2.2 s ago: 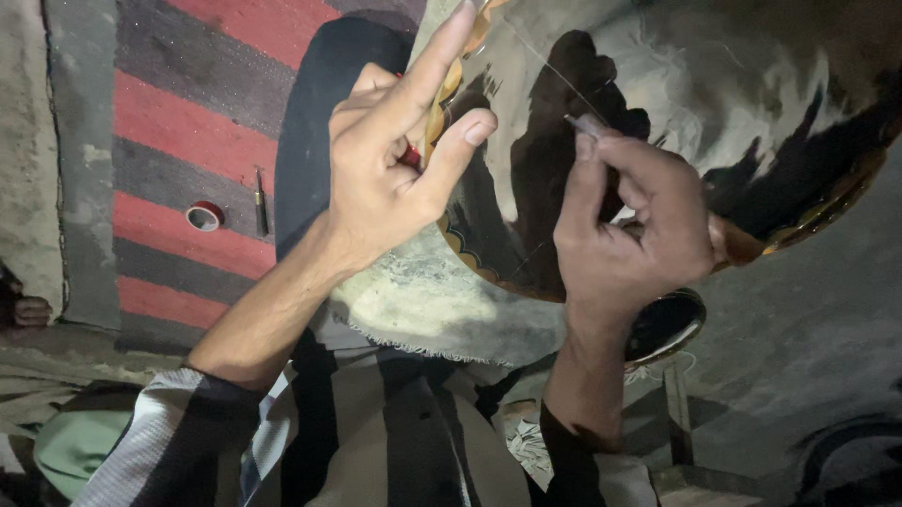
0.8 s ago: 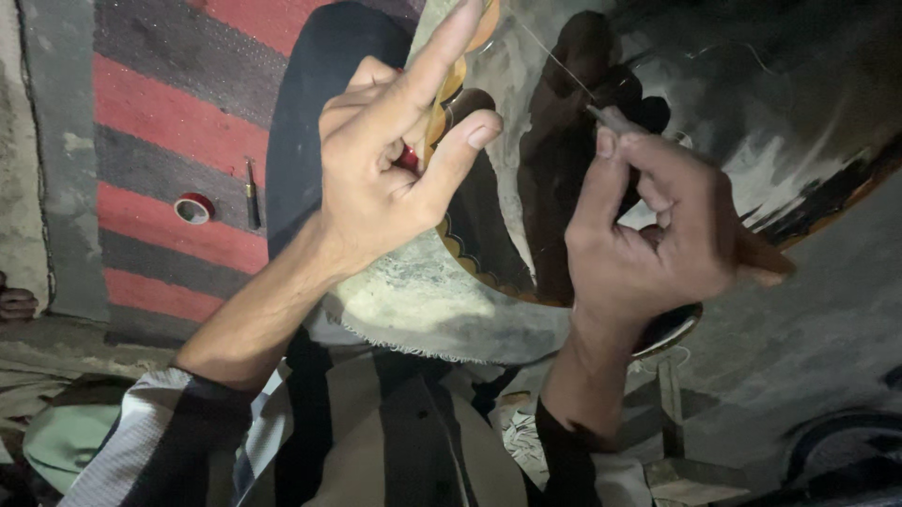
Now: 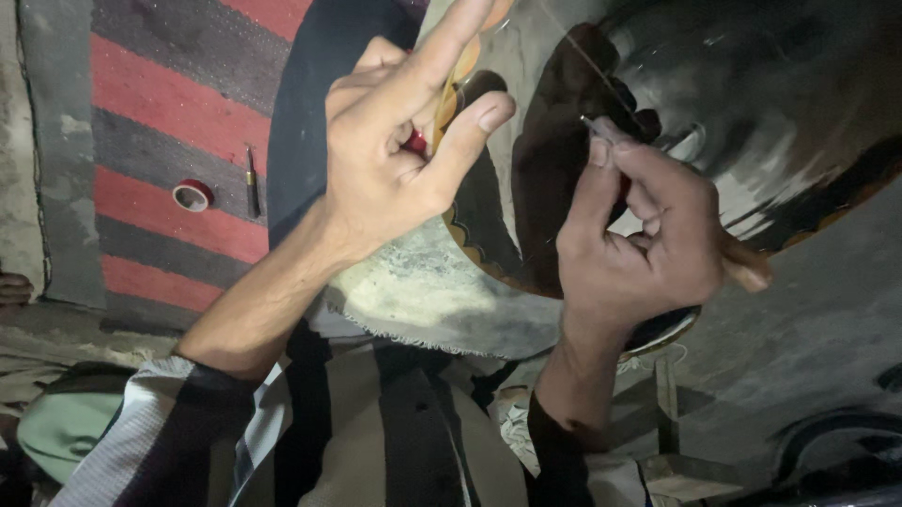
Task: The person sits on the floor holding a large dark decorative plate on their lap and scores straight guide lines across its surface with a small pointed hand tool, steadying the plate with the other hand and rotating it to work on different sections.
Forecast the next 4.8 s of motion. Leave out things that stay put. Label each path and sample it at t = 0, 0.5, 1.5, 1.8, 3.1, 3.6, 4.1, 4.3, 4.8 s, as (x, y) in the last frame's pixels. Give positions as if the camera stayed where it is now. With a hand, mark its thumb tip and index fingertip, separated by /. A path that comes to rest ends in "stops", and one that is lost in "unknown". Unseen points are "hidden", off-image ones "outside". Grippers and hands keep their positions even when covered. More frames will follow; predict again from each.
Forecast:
large black plate with gold scalloped rim: (669, 124) (664, 131) (667, 115) (666, 104) (664, 118) (671, 148) stops
pointed scoring tool with wooden handle: (676, 197) (675, 208) (692, 171) (740, 158) (706, 176) (659, 205) (659, 203) (663, 203) (672, 198)
small red object: (416, 142) (415, 142) (418, 138) hidden (404, 161) stops
left hand: (502, 105)/(471, 7) (499, 105)/(470, 22) (502, 103)/(474, 13) (511, 47)/(468, 59) (486, 140)/(444, 44) (489, 138)/(448, 32) (491, 133)/(449, 36) stops
right hand: (606, 142)/(624, 143) (593, 152)/(608, 158) (583, 176)/(591, 184) (628, 134)/(643, 136) (600, 140)/(619, 149) (607, 159)/(632, 155) (598, 155)/(614, 161) (597, 150)/(615, 154) (581, 164)/(593, 171)

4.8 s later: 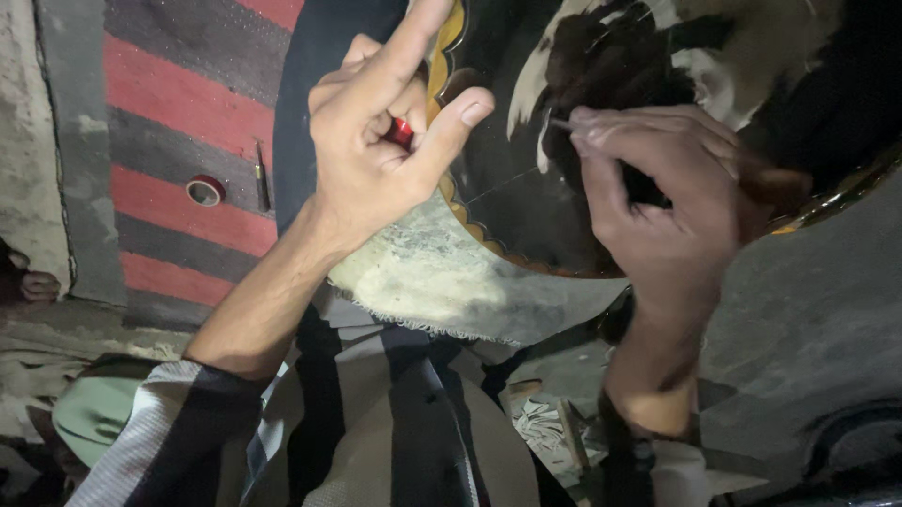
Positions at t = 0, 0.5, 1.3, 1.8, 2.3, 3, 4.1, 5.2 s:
pointed scoring tool with wooden handle: (679, 155) (683, 157) (663, 197) (655, 202) (753, 238) (880, 286) (848, 209) outside
small red object: (400, 131) (399, 131) (400, 131) (401, 98) outside hidden hidden (425, 107)
left hand: (483, 96)/outside (477, 99)/outside (473, 95)/outside (475, 58)/outside outside (522, 12)/outside (529, 22)/outside (481, 81)/(417, 21)
right hand: (582, 127)/(594, 131) (580, 132)/(591, 141) (578, 165)/(589, 167) (568, 181)/(578, 178) unknown

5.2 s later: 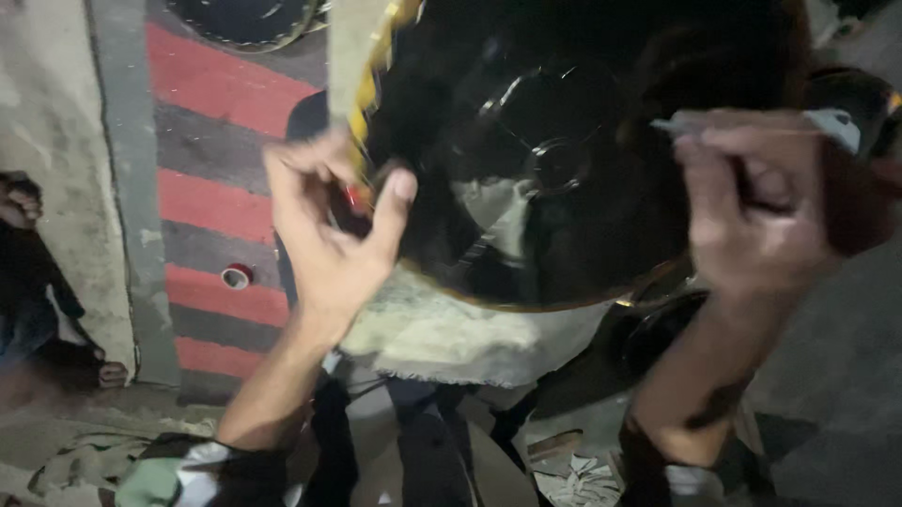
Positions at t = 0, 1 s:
pointed scoring tool with wooden handle: (775, 145) (559, 199)
small red object: (355, 199) (352, 219)
left hand: (396, 172)/(339, 140) (416, 188)/(356, 117)
right hand: (668, 149)/(688, 151) (502, 159)/(506, 162)

